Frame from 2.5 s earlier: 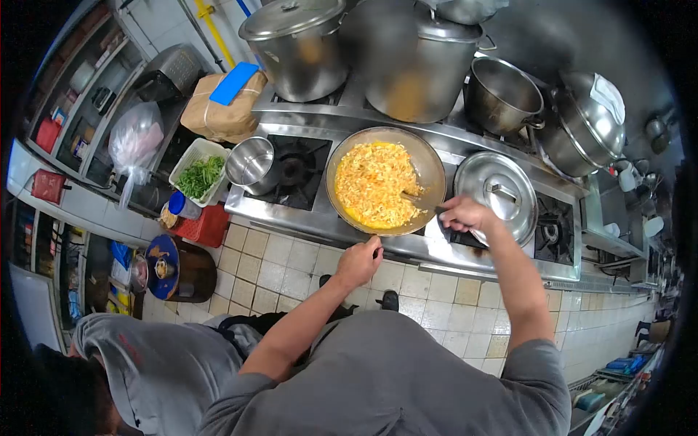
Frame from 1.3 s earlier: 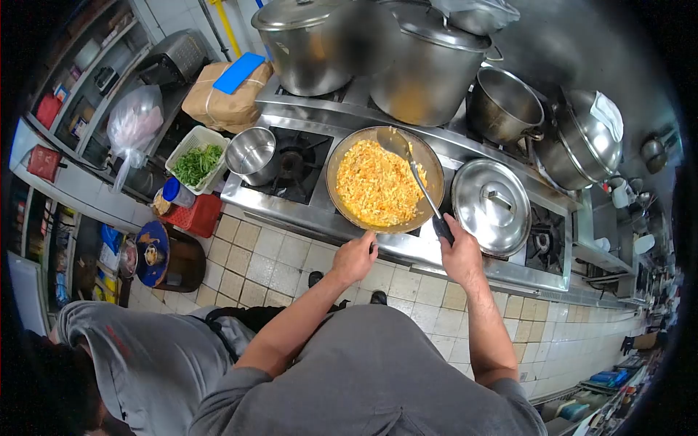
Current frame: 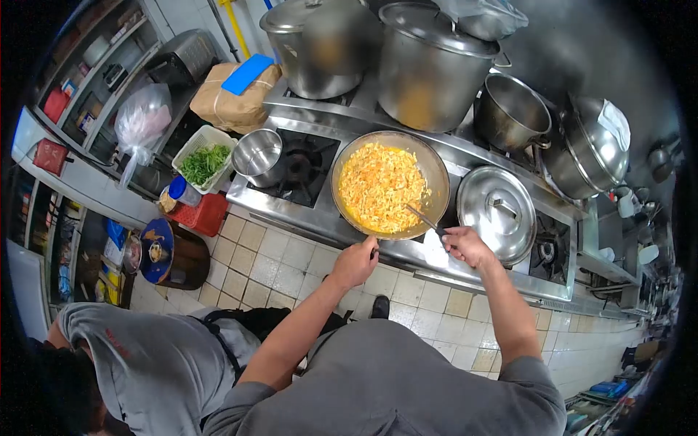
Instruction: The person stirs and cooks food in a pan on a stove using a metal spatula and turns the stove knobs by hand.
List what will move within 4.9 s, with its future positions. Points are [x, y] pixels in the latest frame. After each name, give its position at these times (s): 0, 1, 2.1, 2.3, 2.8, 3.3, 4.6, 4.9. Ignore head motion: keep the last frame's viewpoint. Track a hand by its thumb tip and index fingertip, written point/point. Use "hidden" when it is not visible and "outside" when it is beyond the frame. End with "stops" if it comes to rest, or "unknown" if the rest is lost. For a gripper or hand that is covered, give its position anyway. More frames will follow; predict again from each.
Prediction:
round frying pan with yellow food: [389, 185] [387, 187] [393, 184] [396, 184] [396, 184] [406, 187] [419, 201] [416, 200]
metal spatula with black handle: [425, 220] [415, 206] [441, 200] [446, 194] [436, 217] [446, 203] [431, 241] [425, 241]
left hand: [377, 255]/[374, 246] [380, 255]/[376, 247] [377, 254]/[373, 245] [380, 252]/[376, 243] [382, 253]/[379, 242] [384, 254]/[380, 243] [387, 257]/[386, 247] [389, 259]/[390, 249]
right hand: [443, 239]/[442, 239] [442, 253]/[446, 235] [459, 223]/[453, 217] [472, 230]/[465, 223] [448, 272]/[456, 251] [449, 263]/[457, 248] [428, 287]/[436, 276] [419, 287]/[428, 277]

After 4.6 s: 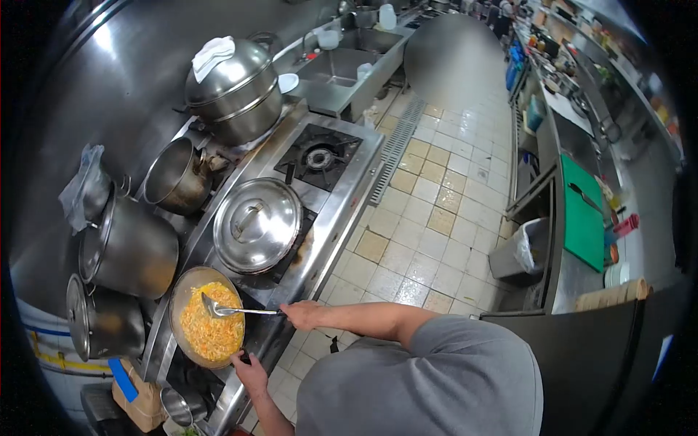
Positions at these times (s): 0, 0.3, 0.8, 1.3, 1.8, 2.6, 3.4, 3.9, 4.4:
round frying pan with yellow food: [208, 317] [206, 321] [198, 324] stops
metal spatula with black handle: [250, 311] [251, 314] [240, 303] [238, 330] [235, 319] [234, 306] [189, 350] [184, 314] [219, 343]
right hand: [294, 321]/[287, 310] [294, 328]/[289, 315] [287, 321]/[278, 306] [276, 323]/[262, 316] [270, 315]/[256, 305] [276, 307]/[264, 294] [216, 352]/[207, 340] [205, 319]/[199, 308] [258, 326]/[237, 332]

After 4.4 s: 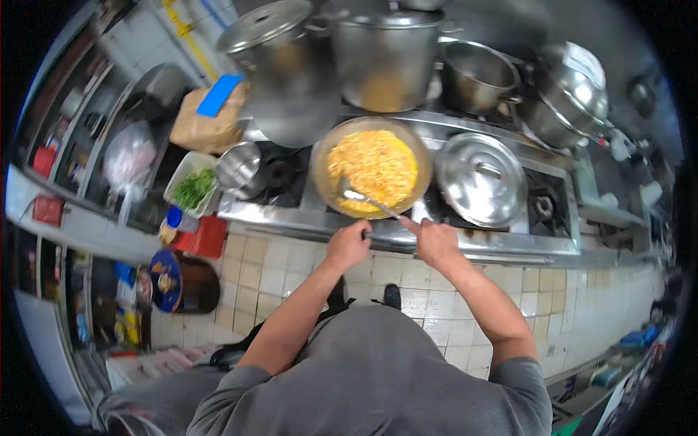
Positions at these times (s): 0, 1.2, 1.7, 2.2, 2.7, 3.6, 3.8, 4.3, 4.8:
metal spatula with black handle: [377, 204] [426, 190] [402, 210] [400, 204] [408, 200] [411, 193] [409, 194] [432, 170] [412, 188]
right hand: [424, 241]/[403, 220] [436, 234]/[440, 223] [431, 256]/[433, 238] [420, 241]/[420, 224] [425, 250]/[430, 235] [417, 220]/[415, 227] [418, 227]/[416, 232] [443, 206]/[449, 193] [425, 201]/[427, 207]

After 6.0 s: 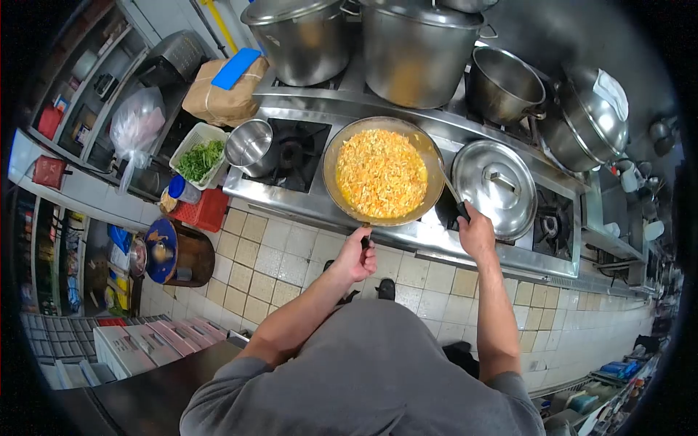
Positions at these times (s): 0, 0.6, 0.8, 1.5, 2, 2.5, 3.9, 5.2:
metal spatula with black handle: [449, 186] [430, 189] [430, 189] [415, 207] [419, 209] [425, 201] [412, 197] [407, 209]
right hand: [463, 220]/[466, 204] [450, 227]/[445, 214] [451, 232]/[455, 210] [432, 229]/[436, 232] [432, 242]/[429, 233] [433, 239]/[440, 217] [425, 239]/[429, 225] [413, 268]/[424, 248]

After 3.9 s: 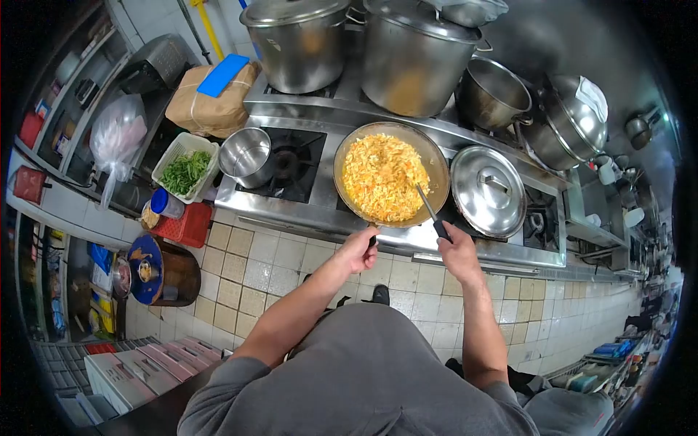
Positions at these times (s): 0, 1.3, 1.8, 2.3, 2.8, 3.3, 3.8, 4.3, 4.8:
round frying pan with yellow food: [392, 174] [392, 174] [391, 174] [392, 174] [392, 174] [407, 180] [401, 175] [391, 173] [388, 174]
metal spatula with black handle: [425, 202] [418, 214] [417, 214] [417, 215] [416, 213] [421, 212] [438, 213] [399, 169] [396, 191]
right hand: [441, 240]/[441, 227] [428, 269]/[435, 249] [425, 269]/[434, 250] [423, 270]/[433, 250] [420, 257]/[422, 257] [421, 252]/[425, 246] [433, 252]/[442, 241] [410, 200]/[414, 195] [419, 236]/[422, 221]

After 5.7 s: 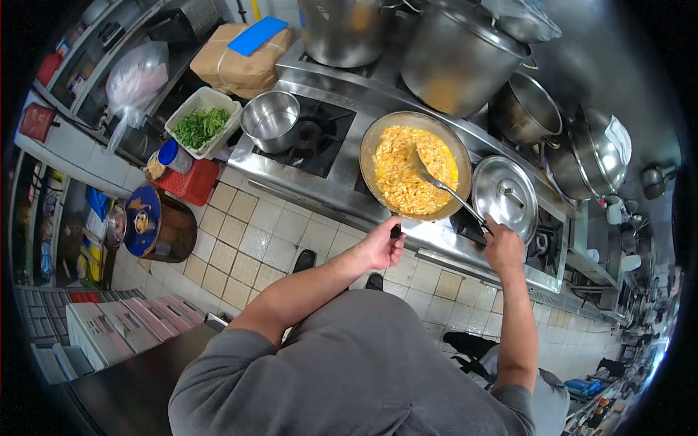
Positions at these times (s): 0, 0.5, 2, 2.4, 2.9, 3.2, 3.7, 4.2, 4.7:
metal spatula with black handle: [455, 195] [410, 188] [470, 178] [442, 212] [445, 203] [458, 204] [460, 191] [448, 196] [457, 209]
left hand: [400, 218]/[399, 236] [403, 218]/[398, 233] [401, 217]/[398, 234] [401, 217]/[398, 235] [401, 217]/[397, 235] [400, 216]/[401, 237] [377, 253]/[368, 251] [400, 239]/[398, 220] [368, 200]/[356, 195]
right hand: [488, 237]/[487, 215] [439, 229]/[436, 213] [509, 213]/[504, 194] [483, 230]/[476, 218] [475, 224]/[469, 211] [490, 228]/[485, 213] [494, 221]/[493, 208] [460, 237]/[457, 236] [475, 251]/[473, 240]

